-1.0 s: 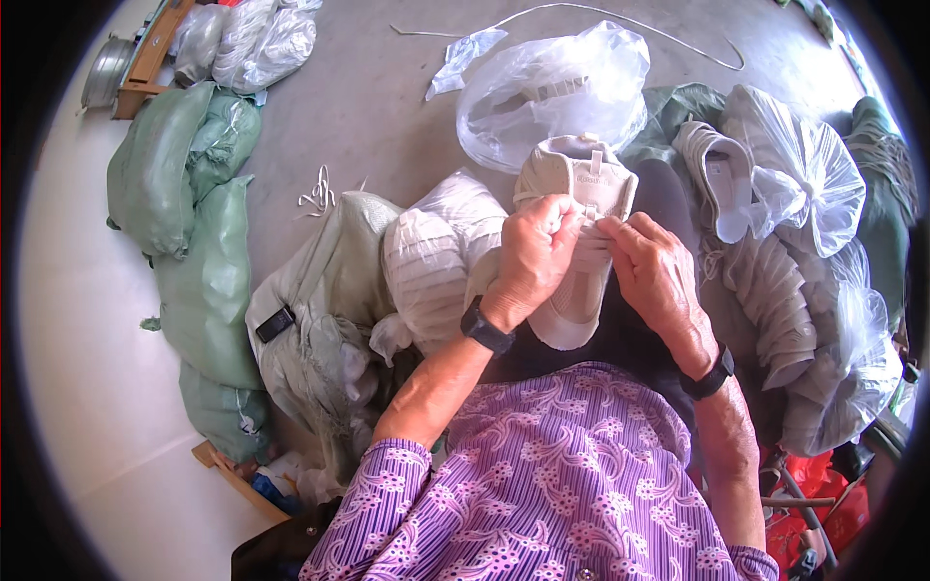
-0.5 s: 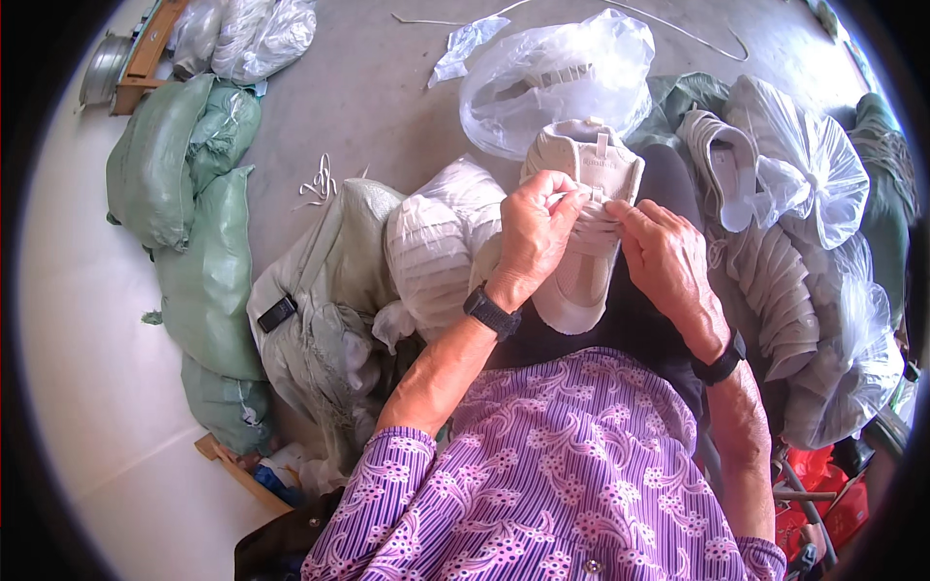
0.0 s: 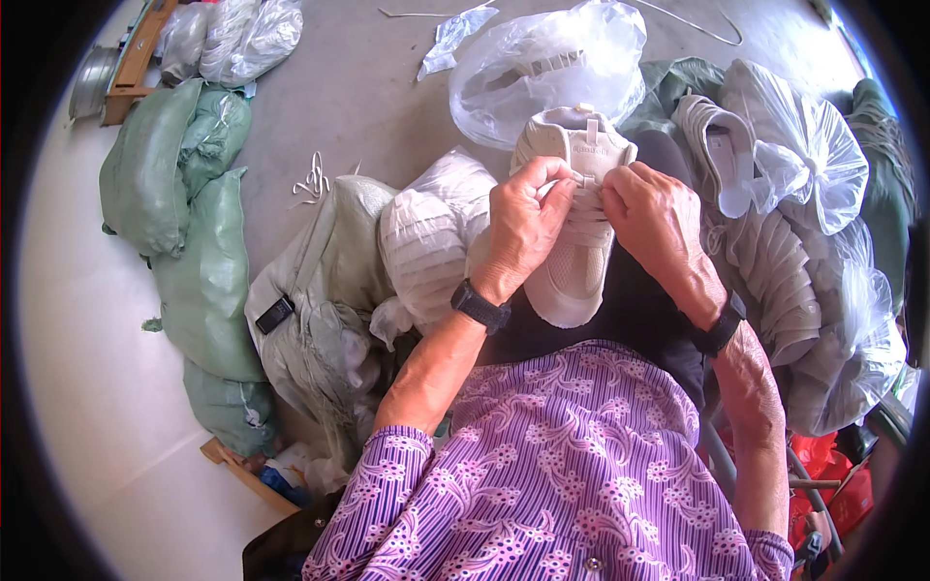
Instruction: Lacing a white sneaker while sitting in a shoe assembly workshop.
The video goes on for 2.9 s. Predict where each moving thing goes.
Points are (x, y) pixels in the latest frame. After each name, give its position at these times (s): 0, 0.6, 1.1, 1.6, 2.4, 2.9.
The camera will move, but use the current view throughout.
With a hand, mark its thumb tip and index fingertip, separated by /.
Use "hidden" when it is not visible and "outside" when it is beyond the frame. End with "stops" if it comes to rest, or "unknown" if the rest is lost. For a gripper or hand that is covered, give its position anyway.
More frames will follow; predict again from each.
white shoelace: (587, 184) (581, 183) (584, 184) (598, 183) (675, 194) (598, 189)
left hand: (562, 184)/(558, 176) (567, 181)/(567, 176) (570, 184)/(568, 178) (554, 178)/(556, 168) (550, 133)/(549, 133) (552, 139)/(552, 133)
right hand: (601, 188)/(612, 195) (603, 180)/(613, 184) (605, 190)/(609, 191) (637, 192)/(639, 192) (815, 222)/(816, 219) (631, 198)/(634, 181)

